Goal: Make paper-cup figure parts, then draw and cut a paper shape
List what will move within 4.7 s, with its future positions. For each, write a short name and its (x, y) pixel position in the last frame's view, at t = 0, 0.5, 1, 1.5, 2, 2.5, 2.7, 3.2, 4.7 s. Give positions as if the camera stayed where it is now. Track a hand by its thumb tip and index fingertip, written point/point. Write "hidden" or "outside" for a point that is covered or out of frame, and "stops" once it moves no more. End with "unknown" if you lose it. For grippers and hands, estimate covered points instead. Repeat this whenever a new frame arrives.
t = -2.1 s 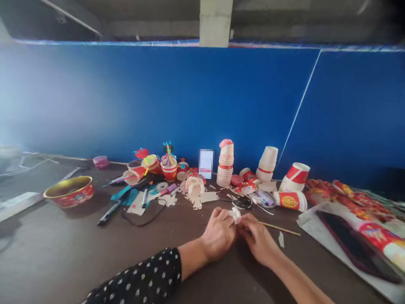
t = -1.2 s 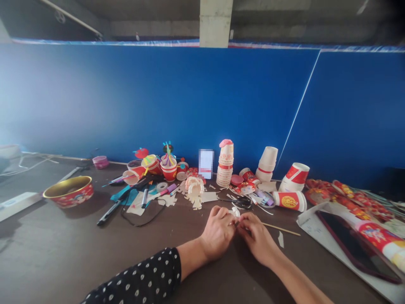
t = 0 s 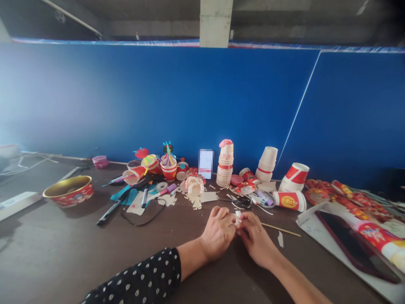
white paper-cup cutout with strips: (237, 216) (235, 214) (235, 211) (235, 210) (238, 205) (234, 206) (235, 205) (234, 208) (232, 207)
left hand: (239, 230)/(235, 230) (235, 224)/(234, 227) (237, 226)/(235, 228) (237, 226)/(236, 227) (243, 229)/(245, 232) (239, 215)/(239, 214) (240, 217)/(240, 214) (240, 214)/(238, 216) (239, 214)/(235, 219)
right hand: (241, 228)/(238, 233) (242, 223)/(241, 230) (237, 225)/(233, 232) (237, 225)/(235, 233) (245, 216)/(241, 218) (241, 215)/(238, 219) (241, 214)/(238, 221) (240, 215)/(236, 220) (237, 217)/(234, 221)

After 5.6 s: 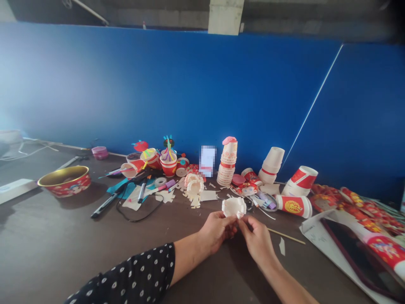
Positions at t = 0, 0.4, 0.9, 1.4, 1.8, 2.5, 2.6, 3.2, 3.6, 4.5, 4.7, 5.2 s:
white paper-cup cutout with strips: (234, 207) (233, 207) (239, 211) (232, 208) (234, 209) (230, 206) (229, 206) (227, 203) stops
left hand: (239, 215)/(236, 220) (238, 214)/(237, 221) (244, 218)/(242, 229) (238, 215)/(236, 222) (240, 216)/(237, 223) (236, 213)/(233, 220) (236, 212)/(232, 218) (233, 209)/(229, 215) (231, 207)/(228, 214) stops
right hand: (237, 218)/(234, 222) (237, 219)/(238, 226) (238, 217)/(238, 226) (239, 220)/(237, 213) (240, 222)/(237, 217) (241, 222)/(237, 218) (243, 224)/(237, 218) (238, 224)/(234, 218) (237, 224)/(236, 218) (236, 226)/(236, 224) (236, 227)/(236, 226) (238, 225)/(238, 226)

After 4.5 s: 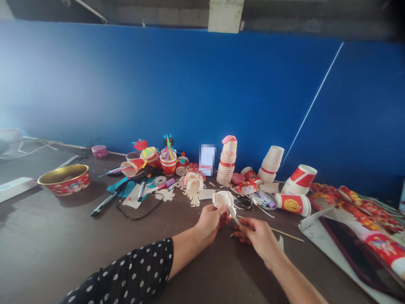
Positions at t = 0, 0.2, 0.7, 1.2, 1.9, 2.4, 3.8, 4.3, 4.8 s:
right hand: (236, 224)/(235, 222) (235, 225)/(236, 224) (237, 223)/(237, 225) (237, 224)/(236, 225) (238, 223)/(237, 226) (237, 221)/(237, 227) (236, 220)/(242, 234) stops

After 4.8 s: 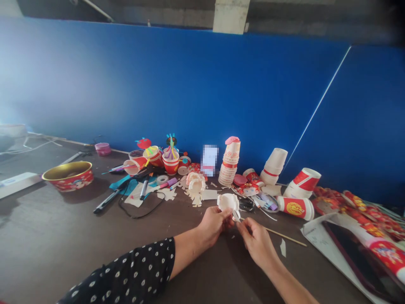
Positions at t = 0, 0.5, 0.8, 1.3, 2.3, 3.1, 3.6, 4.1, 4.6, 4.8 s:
white paper-cup cutout with strips: (228, 203) (229, 204) (229, 204) (230, 204) (234, 204) (228, 208) (230, 213) (233, 218) (244, 224) (241, 226)
left hand: (235, 207)/(231, 215) (236, 209)/(233, 216) (236, 208)/(232, 216) (237, 209)/(233, 217) (239, 212)/(234, 214) (241, 218)/(236, 222) (240, 218)/(237, 219) (244, 226)/(242, 222) (246, 227)/(245, 230) (245, 229)/(245, 230)
right hand: (238, 222)/(243, 234) (237, 222)/(244, 236) (236, 223)/(242, 235) (237, 222)/(244, 236) (239, 220)/(244, 234) (237, 220)/(241, 234) (236, 220)/(238, 234) (241, 219)/(240, 232) (243, 221)/(236, 227) (240, 224)/(236, 232)

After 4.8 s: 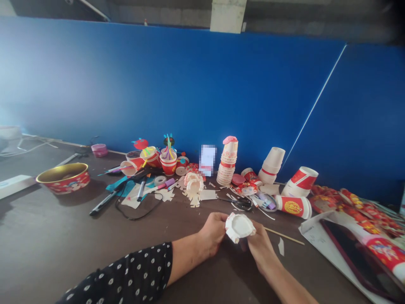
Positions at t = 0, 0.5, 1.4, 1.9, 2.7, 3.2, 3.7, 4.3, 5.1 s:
white paper-cup cutout with strips: (240, 226) (225, 209) (229, 207) (235, 218) (241, 221) (233, 214) (234, 211) (240, 206) (240, 209)
left hand: (244, 229)/(243, 230) (236, 217)/(233, 221) (240, 214)/(237, 228) (240, 222)/(240, 225) (241, 228)/(238, 227) (238, 221)/(236, 222) (240, 217)/(237, 223) (245, 224)/(240, 224) (240, 217)/(237, 223)
right hand: (239, 224)/(234, 232) (240, 216)/(238, 225) (237, 220)/(236, 227) (240, 220)/(242, 230) (242, 222)/(245, 233) (239, 219)/(238, 229) (236, 220)/(237, 227) (241, 218)/(241, 226) (238, 220)/(238, 231)

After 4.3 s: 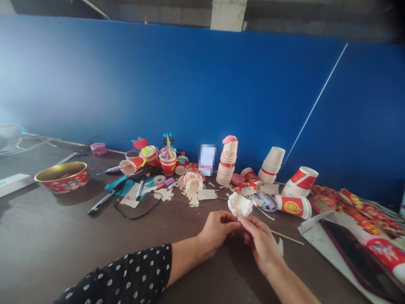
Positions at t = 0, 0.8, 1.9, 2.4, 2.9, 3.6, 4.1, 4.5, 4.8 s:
white paper-cup cutout with strips: (240, 205) (239, 208) (237, 207) (237, 209) (232, 204) (232, 201) (228, 198) stops
left hand: (244, 224)/(239, 224) (239, 217)/(236, 222) (235, 209)/(233, 221) (238, 213)/(235, 226) (231, 207)/(228, 219) stops
right hand: (240, 217)/(240, 226) (237, 219)/(238, 231) (239, 218)/(241, 231) (241, 216)/(240, 211) (230, 227)/(230, 233) (230, 227)/(229, 229) (231, 227)/(231, 230) (230, 227)/(235, 225) (229, 228)/(228, 227)

